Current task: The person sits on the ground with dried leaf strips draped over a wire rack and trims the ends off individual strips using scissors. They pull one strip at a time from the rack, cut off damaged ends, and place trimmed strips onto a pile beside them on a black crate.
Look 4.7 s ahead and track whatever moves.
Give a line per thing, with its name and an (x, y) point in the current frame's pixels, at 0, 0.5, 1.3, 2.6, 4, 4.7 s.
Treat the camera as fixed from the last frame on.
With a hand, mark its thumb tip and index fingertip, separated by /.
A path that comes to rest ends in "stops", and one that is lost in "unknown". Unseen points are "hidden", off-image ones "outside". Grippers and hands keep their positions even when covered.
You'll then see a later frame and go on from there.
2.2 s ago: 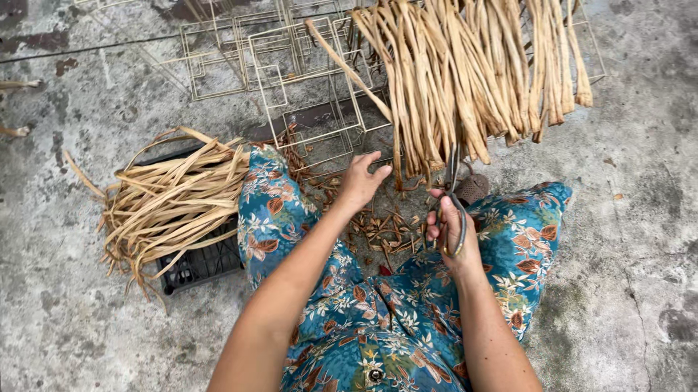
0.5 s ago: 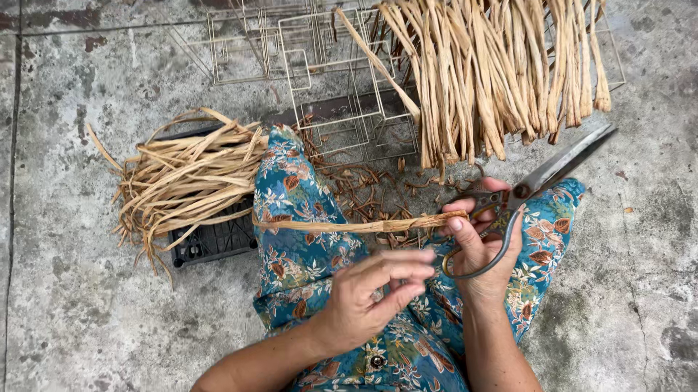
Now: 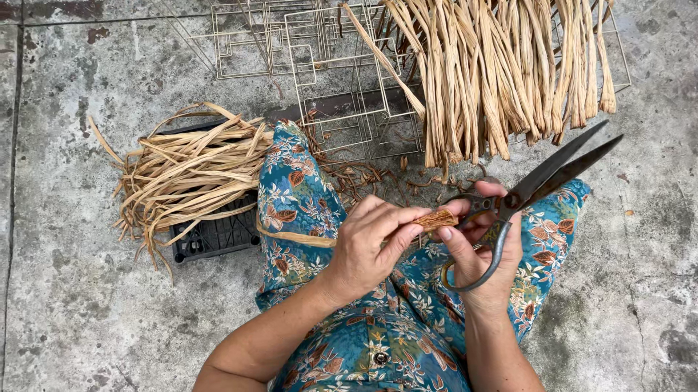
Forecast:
large metal scissors: (510, 203) (513, 203) (429, 233) (574, 215) (448, 210) (490, 190)
dried tan leaf strip: (322, 242) (321, 239) (311, 275) (402, 226) (342, 231) (9, 119)
left hand: (422, 230)/(424, 207) (428, 230)/(425, 212) (411, 215)/(413, 211) (346, 193)/(356, 191) (350, 231)/(356, 236) outside
right hand: (440, 227)/(482, 186) (442, 222)/(485, 186) (399, 266)/(430, 215) (535, 228)/(546, 209) (435, 230)/(436, 213) (477, 203)/(474, 197)

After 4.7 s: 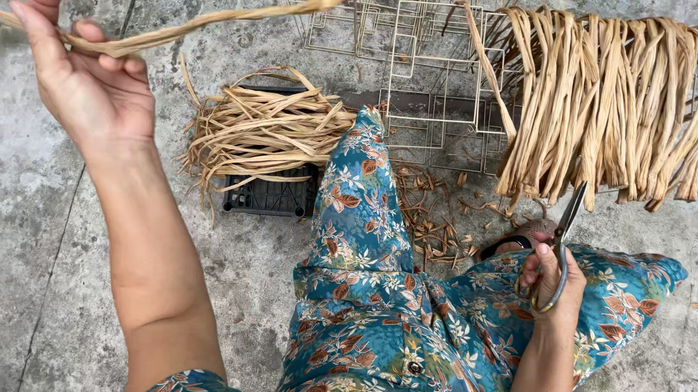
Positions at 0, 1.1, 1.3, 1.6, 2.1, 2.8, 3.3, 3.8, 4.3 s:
large metal scissors: (558, 236) (513, 225) (509, 223) (505, 219) (520, 217) (561, 232) (545, 255) (481, 262) (476, 266)
dried tan leaf strip: (486, 68) (486, 68) (474, 65) (462, 67) (426, 155) (386, 233) (380, 248) (371, 277) (363, 283)
left hand: (20, 25)/(60, 7) (470, 140)/(475, 131) (497, 136)/(497, 112) (475, 122)/(473, 100) (427, 200)/(422, 161) (467, 264)/(479, 237) (478, 267)/(487, 245) (466, 246)/(461, 251) (467, 247)/(462, 250)
right hand: (540, 245)/(538, 238) (498, 229)/(498, 221) (492, 227)/(492, 220) (488, 224)/(488, 216) (494, 227)/(500, 206) (485, 246)/(529, 219) (478, 257)/(530, 229) (439, 294)/(486, 243) (435, 293)/(477, 248)

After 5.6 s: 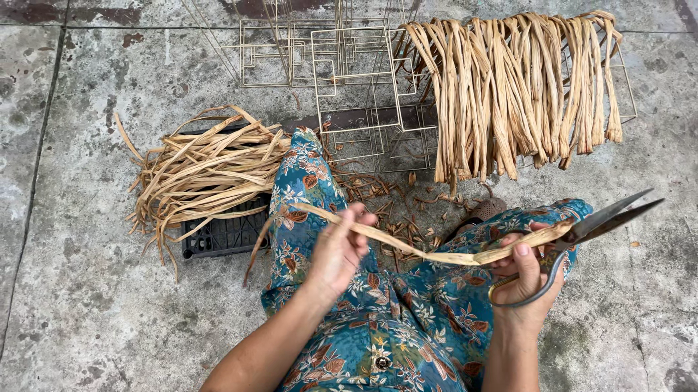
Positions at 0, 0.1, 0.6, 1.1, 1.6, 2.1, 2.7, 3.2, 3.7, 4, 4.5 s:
large metal scissors: (566, 238) (550, 232) (490, 239) (457, 205) (477, 189) (487, 192) (505, 192) (503, 194) (501, 193) (495, 189) (504, 188)
dried tan leaf strip: (409, 249) (392, 236) (355, 227) (361, 258) (329, 233) (90, 123) hidden hidden hidden hidden hidden
dried tan leaf strip: hidden hidden hidden hidden hidden hidden hidden (424, 104) (403, 105) (367, 72) (310, 213)
left hand: (347, 212)/(361, 208) (316, 197)/(329, 187) (368, 248)/(380, 223) (369, 266)/(376, 250) (338, 226)/(350, 211) outside (175, 133)/(167, 125) (429, 178)/(425, 167) (406, 167)/(401, 152) (377, 166)/(381, 134) (250, 328)/(236, 290)
right hand: (517, 245)/(534, 226) (506, 242)/(520, 228) (463, 248)/(483, 220) (448, 238)/(443, 187) (465, 203)/(459, 190) (480, 203)/(472, 198) (501, 197)/(488, 193) (494, 198)/(485, 195) (492, 197)/(482, 193) (486, 193)/(477, 189) (492, 193)/(485, 190)

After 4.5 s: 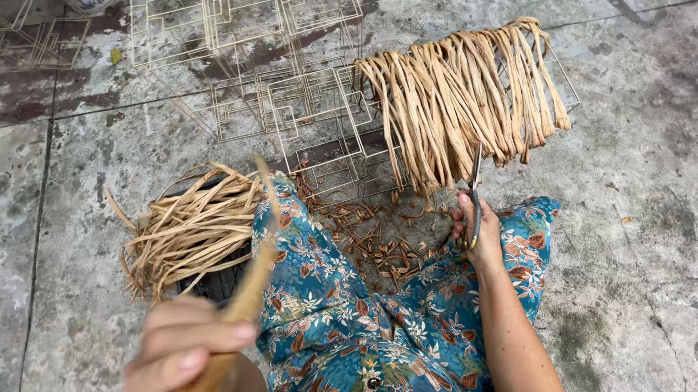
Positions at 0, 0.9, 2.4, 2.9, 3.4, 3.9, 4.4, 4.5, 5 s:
large metal scissors: (474, 191) (478, 233) (437, 256) (544, 240) (539, 315) (446, 237) (452, 234) (455, 234) (466, 226)
dried tan leaf strip: (265, 250) (316, 252) (372, 306) (440, 283) (364, 279) (364, 308) (366, 304) (305, 272) (75, 256)
left hand: (220, 368)/(199, 333) (415, 270)/(403, 244) (393, 248)/(389, 240) (416, 279)/(437, 300) (338, 224)/(354, 219) (368, 259)/(380, 255) (287, 228)/(305, 221) (204, 217)/(226, 203) (58, 249)/(73, 242)
right hand: (463, 197)/(459, 195) (427, 254)/(454, 219) (404, 291)/(421, 251) (491, 274)/(500, 245) (554, 345)/(495, 323) (435, 264)/(434, 232) (442, 249)/(435, 237) (447, 245)/(438, 236) (465, 236)/(452, 232)

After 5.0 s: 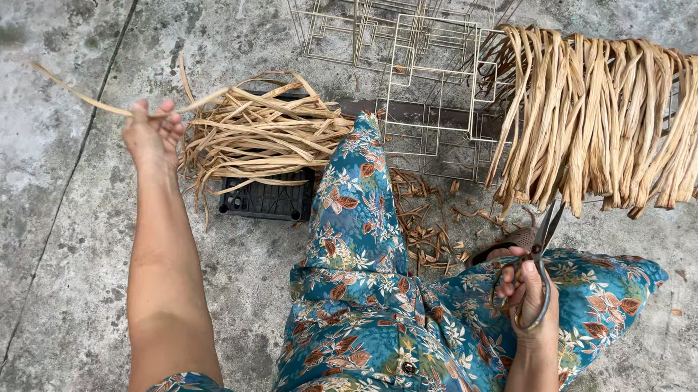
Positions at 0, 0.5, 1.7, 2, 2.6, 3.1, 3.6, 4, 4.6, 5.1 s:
large metal scissors: (536, 253) (578, 224) (541, 215) (543, 217) (488, 231) (463, 247) (464, 252) (477, 255) (391, 283) (423, 267)
dried tan leaf strip: (508, 120) (508, 120) (343, 30) (273, 125) (293, 185) (317, 211) (323, 218) (321, 221) (339, 260) (406, 247)
left hand: (135, 101)/(150, 100) (327, 99)/(328, 92) (310, 164)/(298, 130) (366, 194)/(372, 170) (387, 202)/(385, 177) (430, 216)/(440, 203) (452, 242)/(459, 217) (449, 243)/(455, 221) outside (406, 208)/(404, 175)
right hand: (531, 263)/(515, 251) (568, 232)/(552, 222) (531, 217)/(521, 210) (532, 218)/(523, 210) (472, 236)/(471, 225) (434, 268)/(464, 231) (434, 271)/(462, 240) (451, 267)/(460, 251) (381, 302)/(376, 285) (403, 283)/(408, 264)

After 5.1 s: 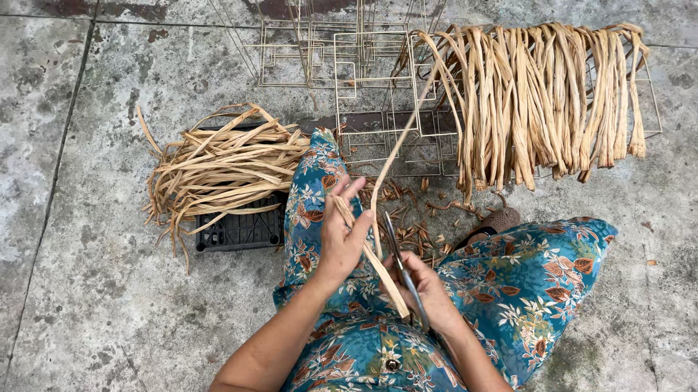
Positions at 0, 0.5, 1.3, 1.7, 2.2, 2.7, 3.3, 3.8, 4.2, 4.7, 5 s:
large metal scissors: (401, 267) (453, 242) (482, 229) (487, 218) (504, 223) (493, 221) (493, 217) (477, 212) (466, 238) (450, 244) (448, 243)
dried tan leaf strip: (378, 250) (345, 199) (267, 204) hidden hidden hidden hidden hidden hidden hidden hidden
dried tan leaf strip: hidden hidden hidden hidden hidden (442, 120) (416, 100) (388, 117) (394, 159) (383, 155) (379, 156)
left hand: (372, 214)/(364, 182) (344, 208)/(353, 199) (253, 210)/(265, 205) unknown
right hand: (385, 287)/(387, 266) (427, 251)/(433, 239) (466, 235)/(462, 228) (478, 225)/(470, 223) (495, 228)/(485, 226) (481, 221)/(474, 219) (480, 219)/(473, 216) (462, 216)/(460, 213) (441, 248)/(458, 221) (427, 256)/(441, 222) (426, 259)/(442, 223)

